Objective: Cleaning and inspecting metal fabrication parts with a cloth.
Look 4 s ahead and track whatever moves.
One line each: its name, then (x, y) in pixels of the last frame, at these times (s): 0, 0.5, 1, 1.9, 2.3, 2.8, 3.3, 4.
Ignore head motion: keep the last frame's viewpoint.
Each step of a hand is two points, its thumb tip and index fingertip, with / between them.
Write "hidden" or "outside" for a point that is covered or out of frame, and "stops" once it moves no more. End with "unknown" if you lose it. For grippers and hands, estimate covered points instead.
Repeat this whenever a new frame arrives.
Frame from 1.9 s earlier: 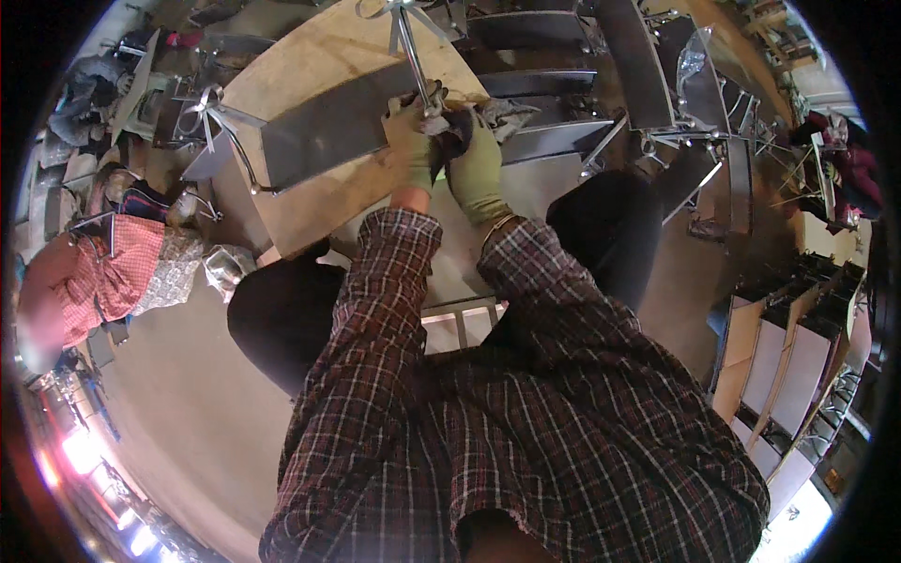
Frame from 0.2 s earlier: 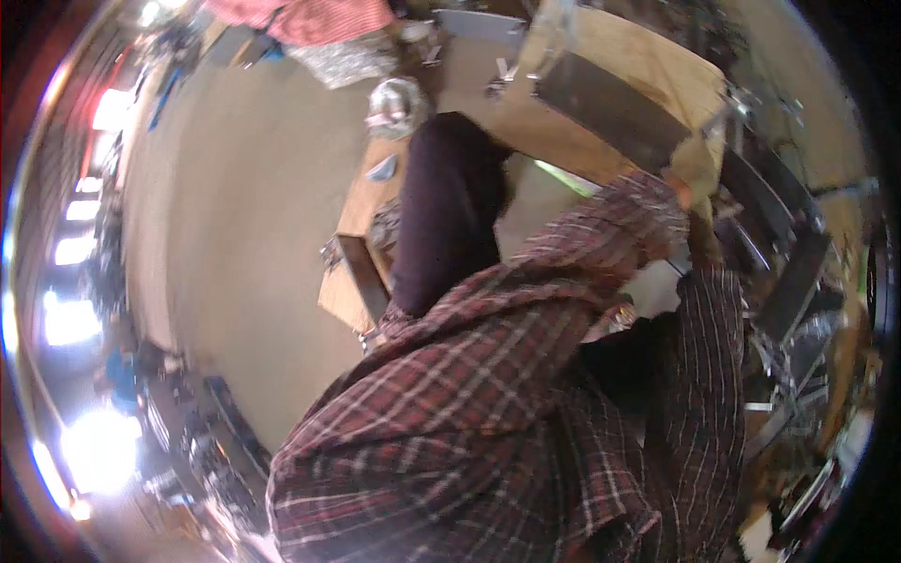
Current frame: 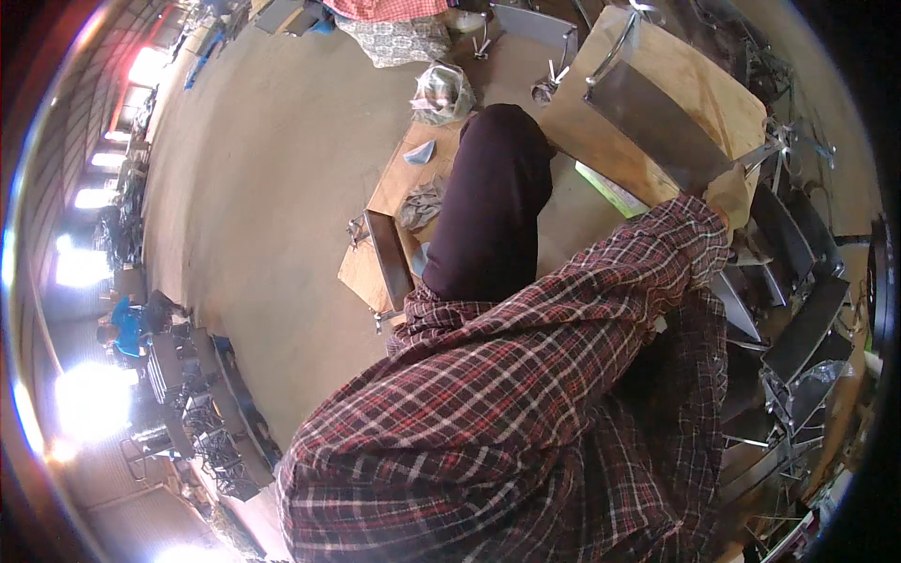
metal shelf with bow-decorated brackets: (659, 127) (661, 126) (651, 120) (638, 116) (649, 120) stops
grey cleaning cloth: hidden hidden (733, 186) (721, 150) (737, 187) (720, 160) (780, 198) (771, 174)
left hand: (745, 180)/(736, 164) (741, 190)/(735, 170) (706, 187)/(699, 174) (692, 172)/(682, 163) (695, 183)/(691, 179) (689, 178)/(687, 175) (692, 177)/(692, 174) (705, 186)/(699, 187)
right hand: (691, 210)/(700, 205) (706, 209)/(714, 208) (731, 177)/(748, 173) (716, 154)/(730, 148) (728, 160)/(734, 152) (719, 146)/(727, 133) (798, 184)/(795, 172) (769, 154)/(774, 149)

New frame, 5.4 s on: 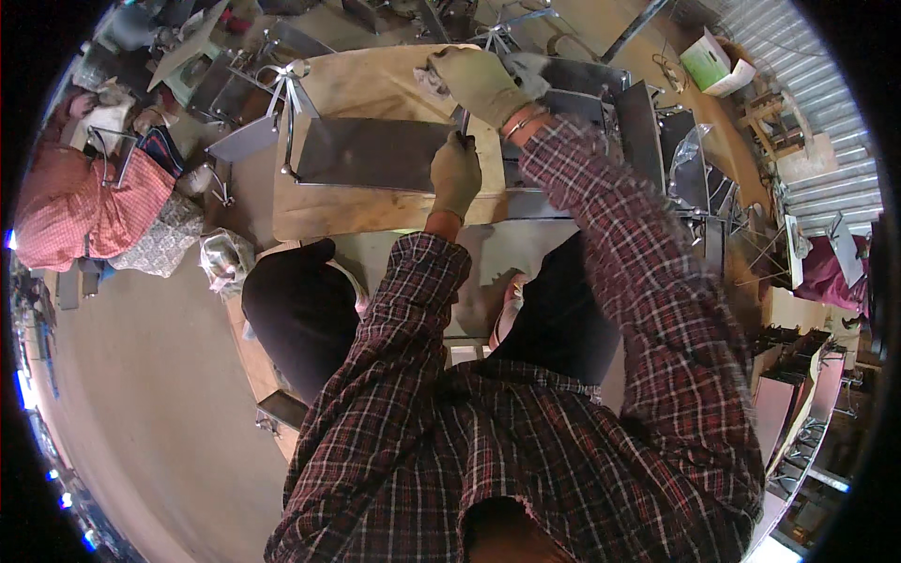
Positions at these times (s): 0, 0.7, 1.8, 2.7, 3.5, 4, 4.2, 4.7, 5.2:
metal shelf with bow-decorated brackets: (377, 153) (377, 150) (380, 148) (371, 149) (356, 160) (364, 159) (384, 168) (415, 157) (415, 178)
grey cleaning cloth: (472, 76) (505, 111) (475, 127) (461, 95) (460, 132) (512, 184) (421, 180) (394, 174) (428, 175)
left hand: (470, 140)/(464, 145) (473, 142)/(466, 145) (456, 142)/(457, 142) (445, 160)/(442, 154) (440, 154)/(437, 147) (290, 135)/(287, 134) (311, 158)/(317, 157) (319, 185)/(325, 183) (334, 209)/(343, 202)
right hand: (445, 72)/(436, 65) (498, 84)/(504, 74) (455, 122)/(460, 111) (442, 106)/(435, 97) (459, 119)/(454, 121) (522, 181)/(523, 166) (407, 178)/(406, 159) (357, 194)/(361, 175) (410, 188)/(404, 176)

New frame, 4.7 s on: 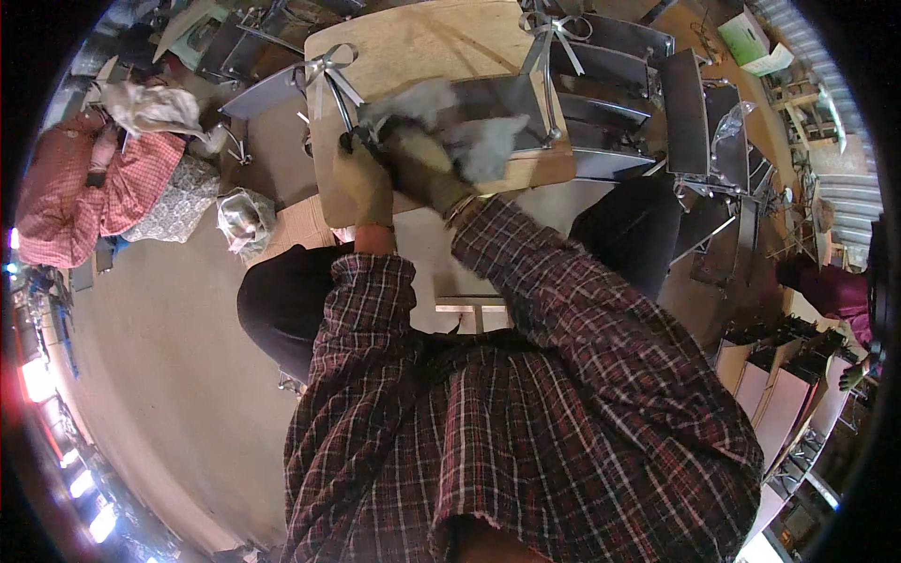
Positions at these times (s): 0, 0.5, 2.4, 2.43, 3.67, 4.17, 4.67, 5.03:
metal shelf with bow-decorated brackets: (462, 107) (461, 129) (213, 125) (203, 126) (257, 91) (259, 141) (270, 121) (245, 145)
grey cleaning cloth: (439, 124) (474, 127) outside outside (204, 218) (281, 24) (343, 2) (307, 5)
left hand: (356, 134)/(362, 132) (373, 160)/(383, 152) (123, 235)/(131, 178) (122, 233)/(131, 176) (180, 251)/(180, 214) (169, 216)/(177, 184) (170, 221)/(181, 194) (186, 236)/(197, 218)
right hand: (399, 144)/(403, 123) (454, 139)/(447, 126) unknown

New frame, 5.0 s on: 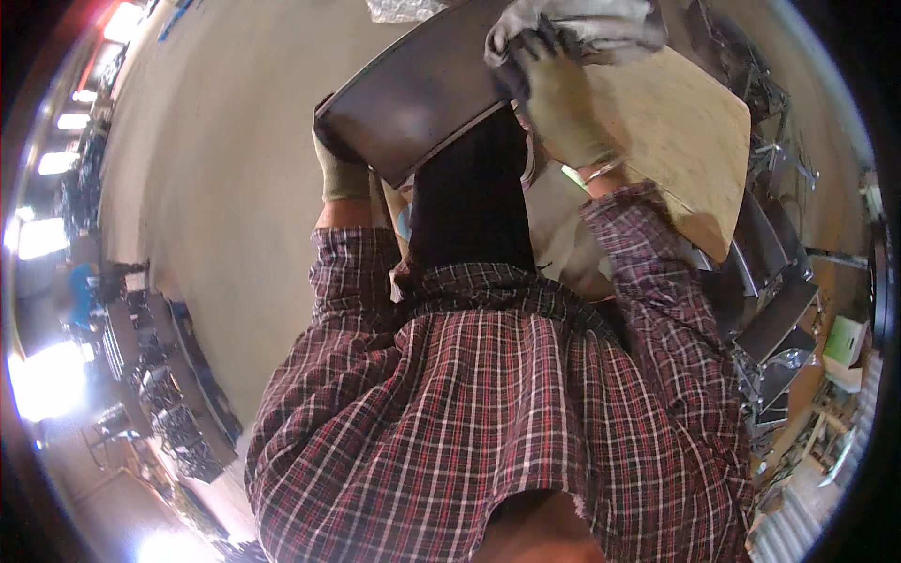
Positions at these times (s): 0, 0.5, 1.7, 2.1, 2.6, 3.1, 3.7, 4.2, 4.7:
metal shelf with bow-decorated brackets: (439, 82) (449, 61) (436, 109) (453, 107) (467, 98) (449, 105) (478, 91) (618, 68) (637, 22)
grey cleaning cloth: (570, 31) (469, 89) (499, 61) (525, 38) (587, 47) (535, 59) (609, 119) (639, 16) (607, 38)
left hand: (344, 106)/(360, 102) (350, 107)/(371, 96) (359, 98)/(387, 90) (342, 115)/(365, 109) (345, 106)/(361, 122) (336, 127)/(356, 129) (335, 93)/(349, 98) (386, 55)/(382, 27) (440, 11)/outside
right hand: (522, 61)/(511, 42) (442, 171)/(433, 159) (462, 137)/(454, 113) (472, 99)/(476, 82) (568, 73)/(573, 55) (527, 108)/(520, 90) (603, 116)/(603, 105) (612, 86)/(619, 73) (612, 98)/(614, 83)

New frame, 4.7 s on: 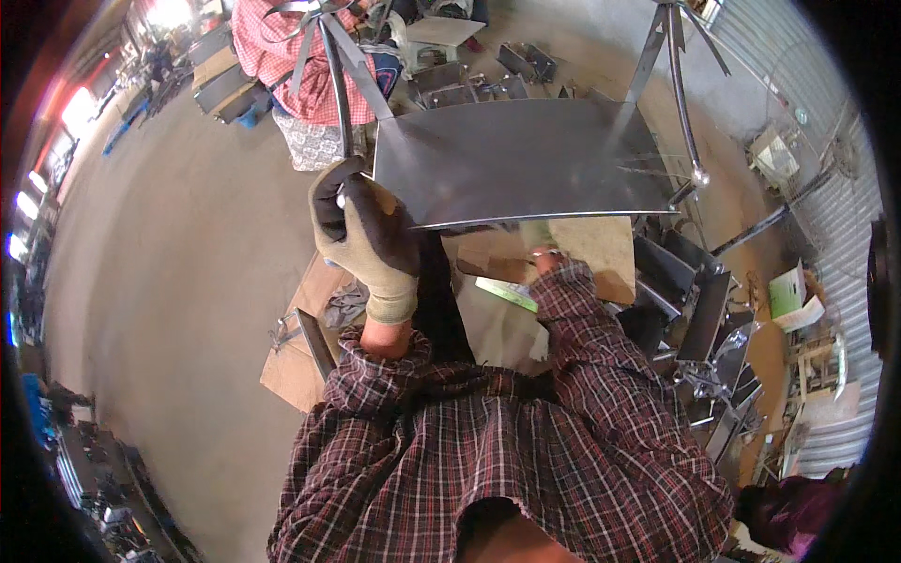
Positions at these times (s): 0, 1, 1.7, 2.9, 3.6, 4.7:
metal shelf with bow-decorated brackets: (518, 159) (393, 212) (393, 242) (433, 177) (538, 128) (625, 164)
grey cleaning cloth: (499, 141) (438, 227) (434, 218) (567, 233) stops
left hand: (366, 187)/(350, 168) (336, 255)/(326, 241) (338, 267)/(333, 255) (376, 218)/(368, 203) (381, 275)/(359, 254) (294, 373)/(291, 375)
right hand: (510, 195)/(511, 179) (427, 267)/(423, 236) (432, 239)/(426, 219) (495, 226)/(486, 206) (633, 117)/(628, 88) (679, 174)/(675, 160)

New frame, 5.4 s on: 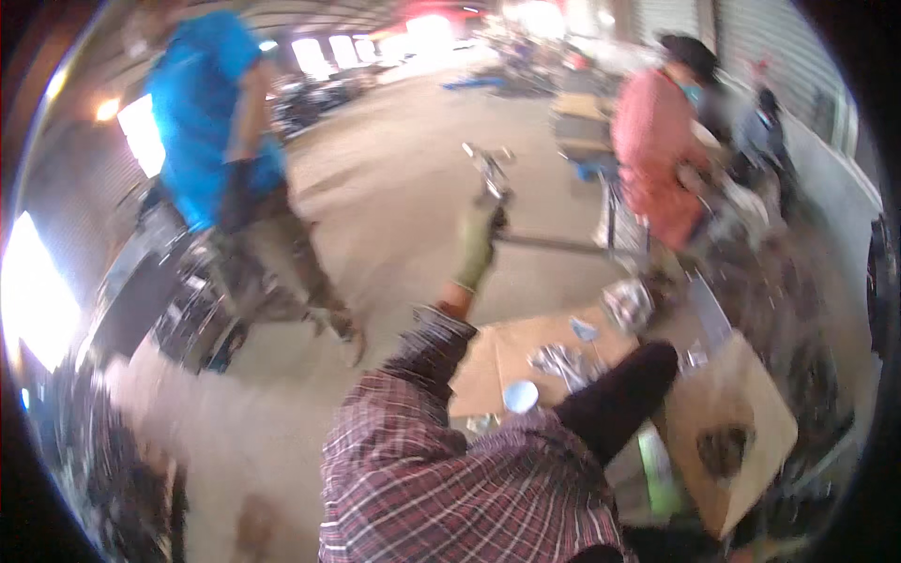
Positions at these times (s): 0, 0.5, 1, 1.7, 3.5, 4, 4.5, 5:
metal shelf with bow-decorated brackets: hidden hidden (775, 555) (759, 479) (753, 485) (792, 445) (773, 464) (742, 493)
metal shelf with bow-decorated brackets: (563, 246) (631, 342) (667, 408) (656, 410) hidden (615, 400) (620, 398) (617, 375)
left hand: (496, 195)/(501, 204) (724, 213)/(732, 225) (775, 335)/(766, 344) (751, 319)/(748, 330) unknown

